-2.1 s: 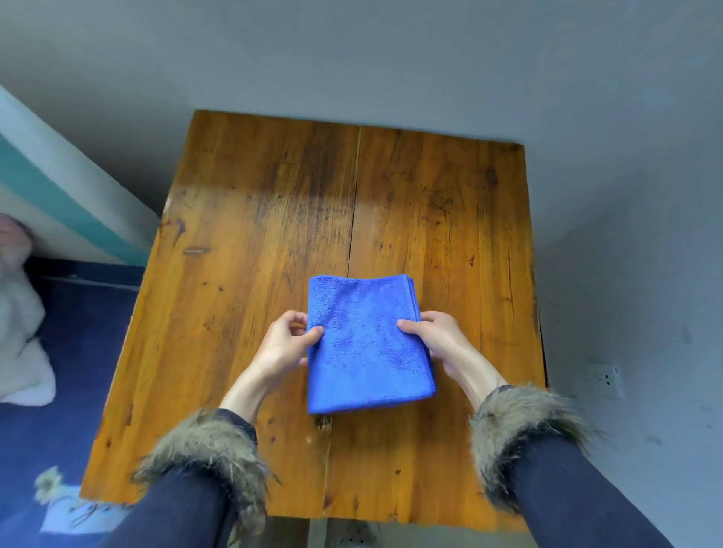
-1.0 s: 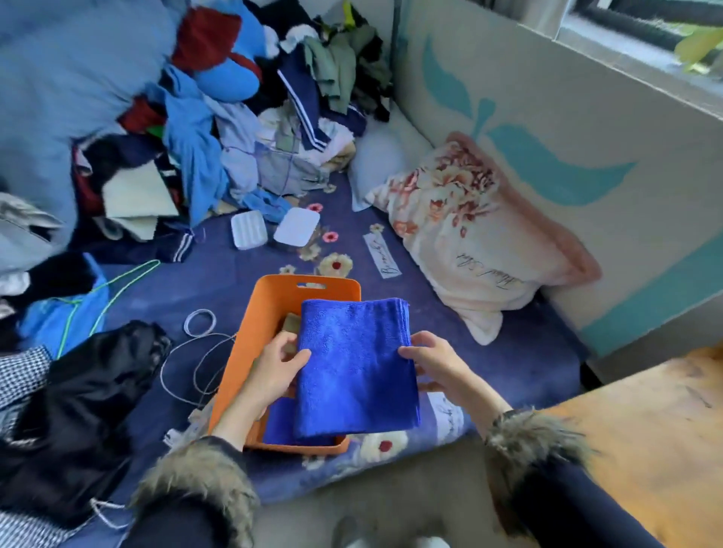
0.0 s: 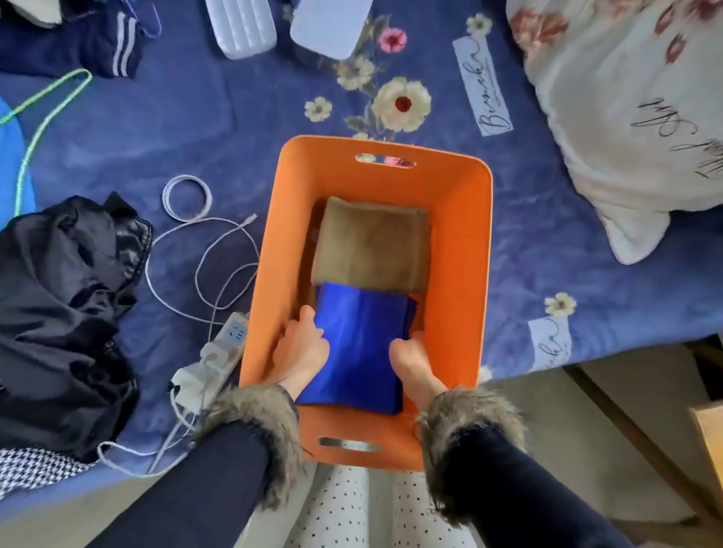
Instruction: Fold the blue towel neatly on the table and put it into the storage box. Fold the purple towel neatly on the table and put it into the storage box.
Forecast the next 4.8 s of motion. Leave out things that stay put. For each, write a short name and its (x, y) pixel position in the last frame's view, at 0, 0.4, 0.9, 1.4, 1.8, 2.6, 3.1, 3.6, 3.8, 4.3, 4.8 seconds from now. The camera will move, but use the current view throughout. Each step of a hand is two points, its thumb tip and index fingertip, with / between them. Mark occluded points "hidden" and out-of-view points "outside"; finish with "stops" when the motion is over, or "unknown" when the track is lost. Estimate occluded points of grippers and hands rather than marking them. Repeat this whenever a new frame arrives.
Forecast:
left hand: (313, 331)/(309, 321) (313, 348)/(315, 321) (337, 379)/(344, 303) (357, 311)/(350, 266) (711, 380)/(685, 280) unknown
right hand: (388, 347)/(392, 345) (398, 349)/(412, 340) (365, 380)/(369, 308) (392, 323)/(417, 287) outside unknown

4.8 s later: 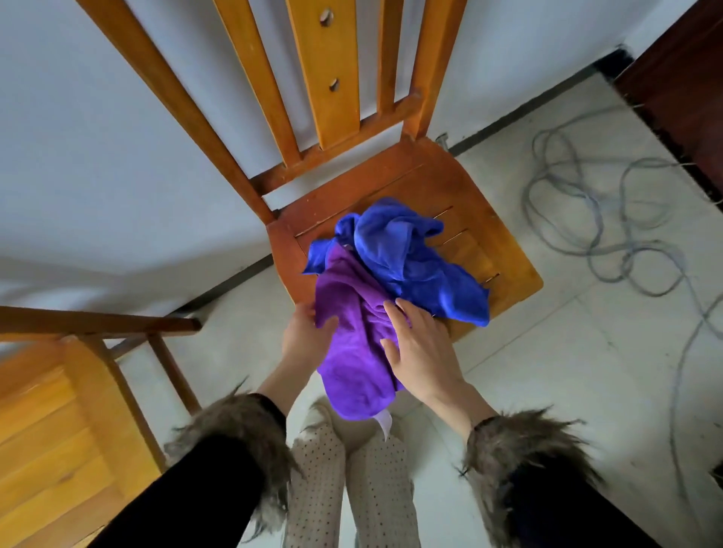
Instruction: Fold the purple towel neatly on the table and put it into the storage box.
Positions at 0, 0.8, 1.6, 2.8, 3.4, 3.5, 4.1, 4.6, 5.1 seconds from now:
right hand: (384, 349)/(390, 310) (268, 182)/(232, 12) unknown

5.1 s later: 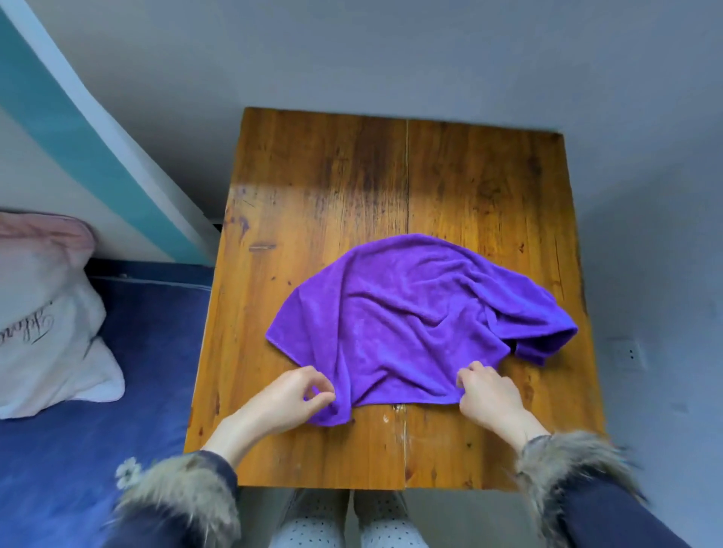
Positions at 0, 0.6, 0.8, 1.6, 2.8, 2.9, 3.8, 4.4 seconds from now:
purple towel: (409, 316) (386, 308) (386, 306) (388, 311) (386, 315) (381, 316) (384, 325) (364, 333)
left hand: (332, 394)/(333, 395) (277, 337)/(260, 294) (259, 301)/(252, 274) (267, 325)/(264, 329) (236, 288)/(247, 287) (219, 254)/(230, 250) (257, 409)/(249, 320) (268, 255)/(282, 251)
right hand: (470, 387)/(461, 376) (361, 371)/(368, 318) (359, 375)/(367, 316) (356, 388)/(368, 317) (356, 388)/(366, 316) (356, 388)/(366, 316) (312, 347)/(316, 289) (378, 254)/(380, 254)

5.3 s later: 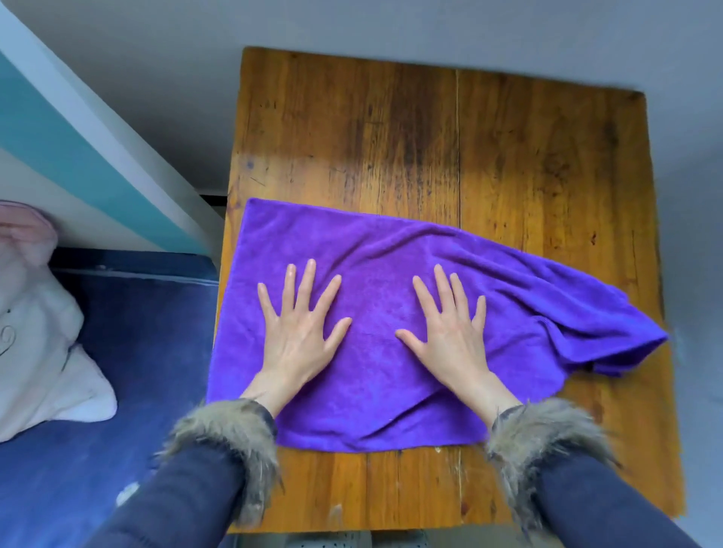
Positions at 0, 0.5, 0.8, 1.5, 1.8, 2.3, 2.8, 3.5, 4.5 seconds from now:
purple towel: (401, 322) (421, 331) (408, 341) (478, 351) (454, 346) (476, 351) (502, 354) (546, 325) (647, 360)
left hand: (345, 321)/(336, 278) (395, 338)/(386, 291) (513, 395)/(521, 351) (559, 385)/(556, 388) (549, 383)/(556, 383) (555, 362)/(557, 334) (544, 352)/(548, 325) (658, 384)/(668, 377) outside
right hand: (400, 334)/(418, 282) (491, 342)/(491, 319) (591, 375)/(607, 379) outside/(722, 302) (661, 353)/(661, 354) (717, 374)/(703, 369) outside (719, 429)/(700, 429) outside

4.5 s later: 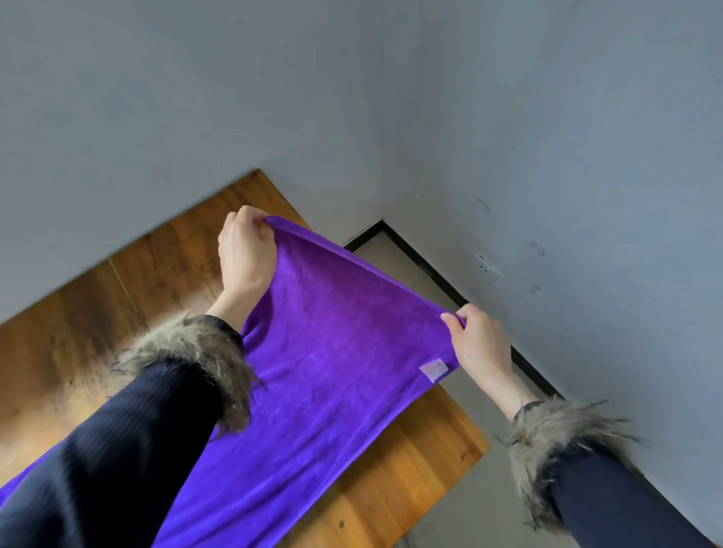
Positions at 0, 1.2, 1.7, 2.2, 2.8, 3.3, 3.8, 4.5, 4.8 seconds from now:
purple towel: (294, 390) outside (138, 516) (151, 508) (133, 466) (136, 464) (158, 455) stops
left hand: (256, 224)/(262, 217) outside outside/(6, 514) outside/(6, 522) outside outside outside outside outside
right hand: (447, 309)/(456, 326) outside outside outside (194, 463)/(178, 457) (227, 494)/(236, 490) (264, 516)/(259, 516) (285, 522)/(268, 521) (296, 517)/(280, 514)

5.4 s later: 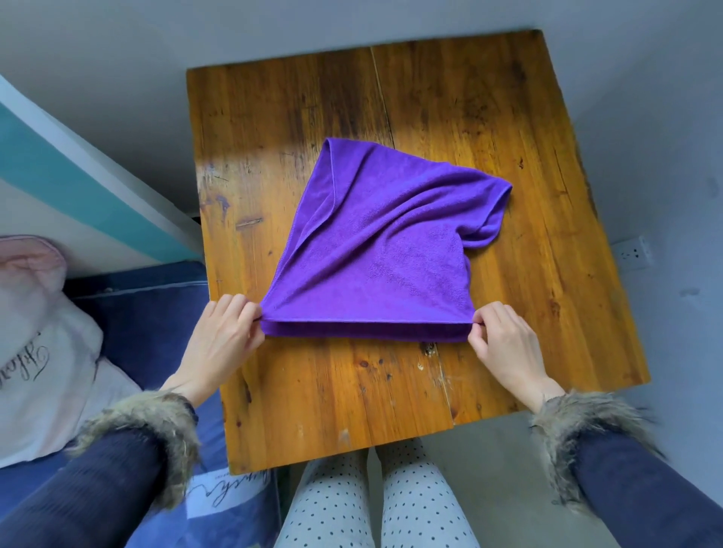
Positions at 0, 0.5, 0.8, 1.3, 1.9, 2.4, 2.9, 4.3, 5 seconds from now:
purple towel: (381, 244) (379, 247) (380, 247) (389, 233) (453, 155) (442, 186) (426, 172) (399, 200) (396, 257)
left hand: (256, 319)/(249, 319) (264, 340)/(264, 340) (261, 336)/(258, 338) (247, 290)/(248, 283) outside (18, 3)/outside outside/(87, 5) (241, 231)/(261, 236) (263, 211)/(272, 216)
right hand: (481, 324)/(481, 327) (457, 352)/(462, 341) (467, 346)/(464, 338) (478, 324)/(477, 317) (710, 137)/(693, 117) outside outside (563, 208)/(562, 227) (527, 197)/(512, 207)

